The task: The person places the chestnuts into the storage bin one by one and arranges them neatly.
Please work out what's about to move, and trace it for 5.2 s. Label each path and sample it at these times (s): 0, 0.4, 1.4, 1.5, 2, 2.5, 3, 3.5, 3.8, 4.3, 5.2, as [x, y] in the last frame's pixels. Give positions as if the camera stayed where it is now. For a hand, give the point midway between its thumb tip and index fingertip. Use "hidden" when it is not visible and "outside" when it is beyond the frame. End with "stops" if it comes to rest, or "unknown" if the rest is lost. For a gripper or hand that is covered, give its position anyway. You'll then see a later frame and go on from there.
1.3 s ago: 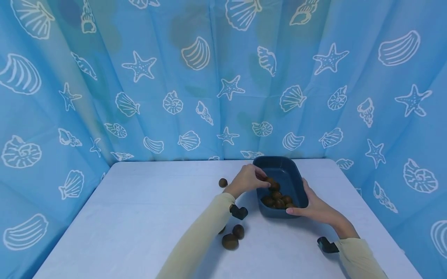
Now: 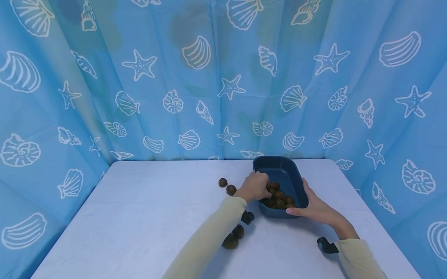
brown chestnut: [220, 226] [220, 226] [220, 226] [220, 226] [220, 226] [220, 226] [219, 225] [220, 221] [221, 205] [230, 184] [256, 167]
left hand: [271, 191] [272, 191] [230, 181] [224, 184] [215, 204] [221, 221] [224, 224] [224, 219] [225, 205] [233, 185] [257, 167]

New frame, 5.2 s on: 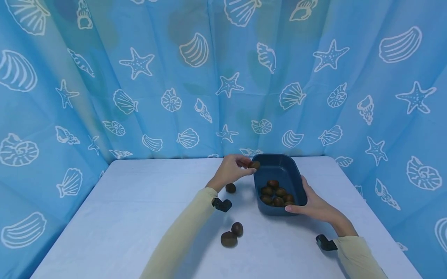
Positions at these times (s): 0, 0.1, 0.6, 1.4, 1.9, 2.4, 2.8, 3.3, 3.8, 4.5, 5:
brown chestnut: [254, 165] [256, 165] [263, 170] [267, 177] [267, 179] [268, 180] [268, 181] [269, 182] [268, 184] stops
left hand: [256, 165] [257, 165] [265, 170] [269, 175] [269, 178] [269, 179] [269, 180] [269, 181] [269, 183] [265, 174] [234, 169]

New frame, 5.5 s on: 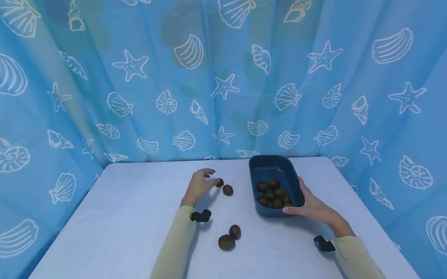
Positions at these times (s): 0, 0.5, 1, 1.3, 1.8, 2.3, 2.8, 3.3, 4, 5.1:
brown chestnut: [219, 183] [219, 183] [219, 182] [219, 182] [216, 179] [220, 174] [226, 172] [239, 169] [254, 173] [262, 188]
left hand: [221, 174] [222, 178] [223, 181] [223, 181] [221, 178] [224, 173] [230, 171] [242, 169] [258, 172] [266, 188]

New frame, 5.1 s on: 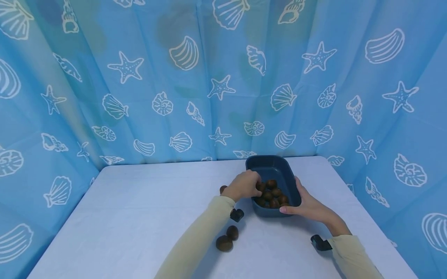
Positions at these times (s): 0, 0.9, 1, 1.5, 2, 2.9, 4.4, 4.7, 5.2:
brown chestnut: [224, 190] [224, 190] [224, 190] [224, 190] [224, 190] [224, 190] [224, 189] [223, 187] [226, 177]
left hand: [263, 188] [263, 190] [263, 190] [261, 179] [231, 178] [224, 182] [228, 188] [227, 185] [230, 176]

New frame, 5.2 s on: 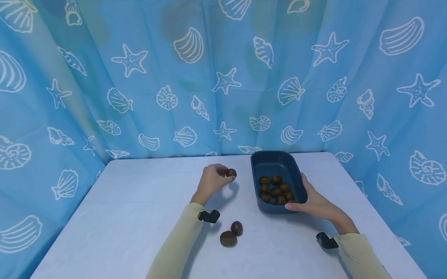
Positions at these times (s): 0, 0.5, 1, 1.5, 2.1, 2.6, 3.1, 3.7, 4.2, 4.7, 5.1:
brown chestnut: [231, 174] [241, 161] [255, 158] [265, 164] [268, 173] [269, 174] [270, 175] [283, 170] stops
left hand: [234, 172] [244, 162] [258, 158] [268, 164] [270, 173] [271, 172] [272, 174] [269, 167] [249, 163] [223, 174] [217, 201]

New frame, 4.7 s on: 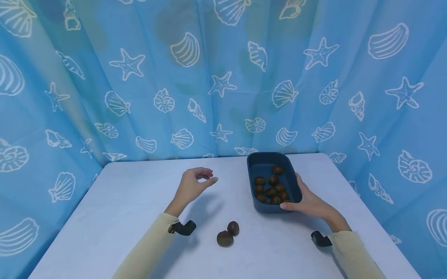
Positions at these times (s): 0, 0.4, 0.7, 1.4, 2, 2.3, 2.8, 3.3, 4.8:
large brown chestnut: [225, 239] [225, 239] [225, 239] [224, 238] [221, 232] [219, 213] [226, 188] [243, 173] [268, 182]
left hand: [219, 174] [213, 201] [218, 219] [228, 235] [225, 228] [222, 211] [229, 187] [247, 172] [268, 180]

